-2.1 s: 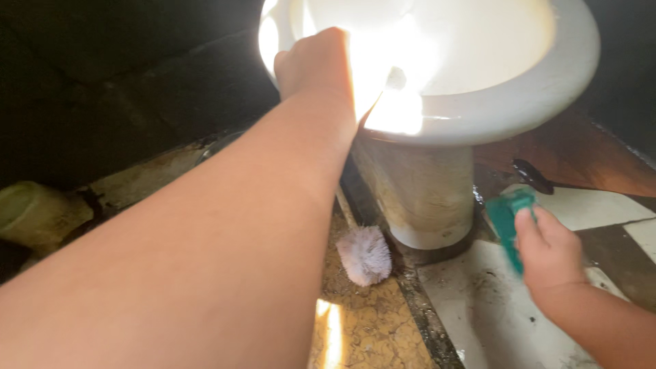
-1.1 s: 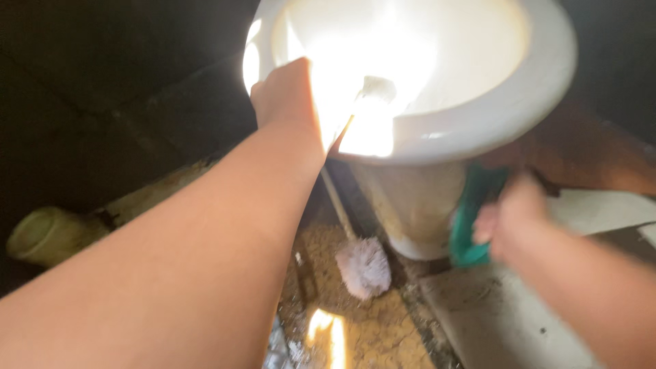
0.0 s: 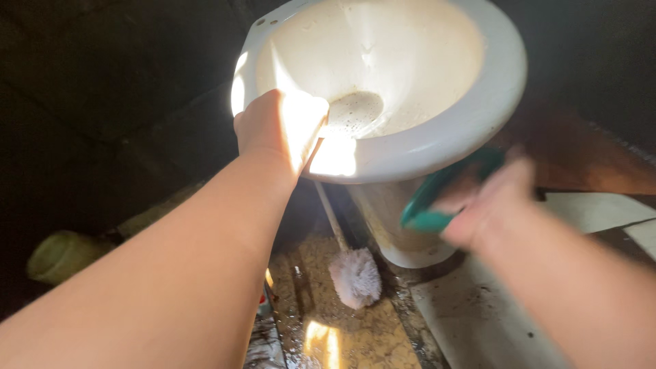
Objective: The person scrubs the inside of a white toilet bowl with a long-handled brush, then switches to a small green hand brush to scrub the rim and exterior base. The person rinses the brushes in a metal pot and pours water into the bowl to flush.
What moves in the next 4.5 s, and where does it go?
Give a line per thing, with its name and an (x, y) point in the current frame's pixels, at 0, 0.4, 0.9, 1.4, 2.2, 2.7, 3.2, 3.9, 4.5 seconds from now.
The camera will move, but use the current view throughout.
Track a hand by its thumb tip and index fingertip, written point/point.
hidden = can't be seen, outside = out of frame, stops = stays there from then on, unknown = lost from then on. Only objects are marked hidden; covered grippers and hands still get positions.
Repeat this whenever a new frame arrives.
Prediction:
green hand scrub brush: (448, 190) (321, 278) (287, 279) (290, 273) (104, 256) hidden outside (211, 167) (317, 286)
gray pot-shaped water dipper: (196, 208) (196, 208) (196, 208) (183, 254) outside hidden hidden outside (214, 196)
small white plastic bottle: hidden (253, 228) (253, 228) (253, 228) (6, 78) outside outside outside (22, 186)
left hand: (319, 112)/(312, 120) (183, 184)/(191, 190) (195, 274)/(196, 263) (238, 270)/(237, 273) outside unknown
right hand: (513, 148)/(470, 160) (309, 232)/(317, 238) (258, 249)/(275, 244) (270, 238)/(287, 248) outside/(95, 211) outside outside (74, 37)/(136, 100) (258, 208)/(291, 224)

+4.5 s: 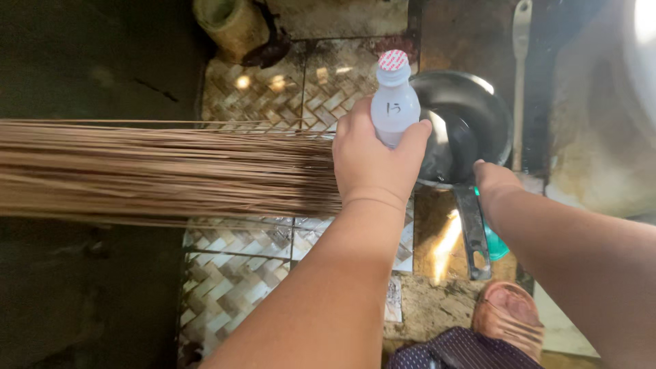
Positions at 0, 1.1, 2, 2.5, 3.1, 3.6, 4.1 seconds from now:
green hand scrub brush: (493, 236) (430, 206) stops
gray pot-shaped water dipper: (456, 130) (448, 128) (448, 116) (454, 114) (441, 117) (323, 159) outside
small white plastic bottle: (394, 105) (370, 153) (400, 157) (403, 157) (409, 175) stops
left hand: (427, 125)/(382, 101) (393, 165)/(359, 147) (406, 168)/(387, 147) (405, 167)/(385, 144) (394, 157)/(372, 143) (305, 256)/(287, 221) outside
right hand: (481, 157)/(487, 175) (482, 158)/(475, 167) (492, 125)/(491, 130) (495, 124)/(492, 133) (501, 115)/(490, 127) (482, 208)/(492, 147) outside

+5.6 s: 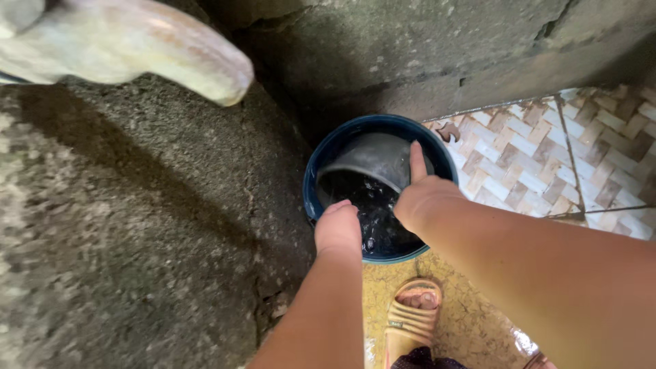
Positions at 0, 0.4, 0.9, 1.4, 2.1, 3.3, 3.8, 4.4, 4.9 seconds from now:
gray pot-shaped water dipper: (374, 179) (378, 171) (385, 183) (397, 196) (607, 240) hidden hidden hidden hidden
left hand: (351, 206)/(351, 199) (343, 187)/(344, 179) (355, 196)/(359, 193) (360, 195)/(361, 188) (434, 215)/(409, 207) unknown
right hand: (408, 201)/(426, 141) (399, 187)/(461, 162) (418, 209)/(436, 138) (430, 194)/(428, 209) outside unknown

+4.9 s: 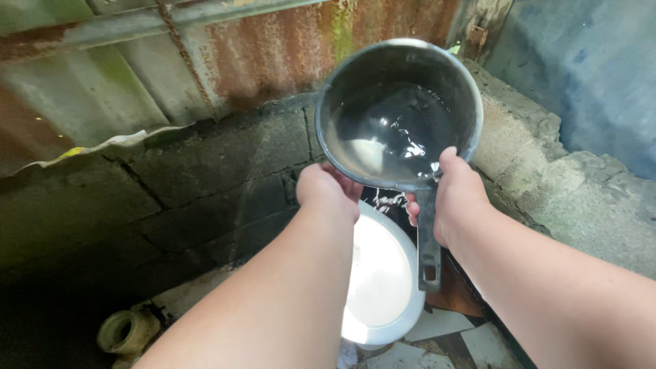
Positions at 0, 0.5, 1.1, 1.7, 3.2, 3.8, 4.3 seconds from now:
gray pot-shaped water dipper: (399, 116) (418, 92) (478, 93) (469, 100) (345, 141) (439, 220) (470, 290)
left hand: (320, 164)/(336, 156) (363, 149)/(377, 145) (393, 144)/(402, 144) (376, 145)/(393, 146) (311, 188)/(300, 170) (358, 258)/(370, 254) (361, 308)/(375, 302)
right hand: (450, 149)/(418, 172) (475, 115)/(449, 136) (539, 112)/(496, 132) (524, 119)/(489, 141) (363, 181)/(342, 208) (467, 250)/(457, 267) (501, 321)/(480, 340)

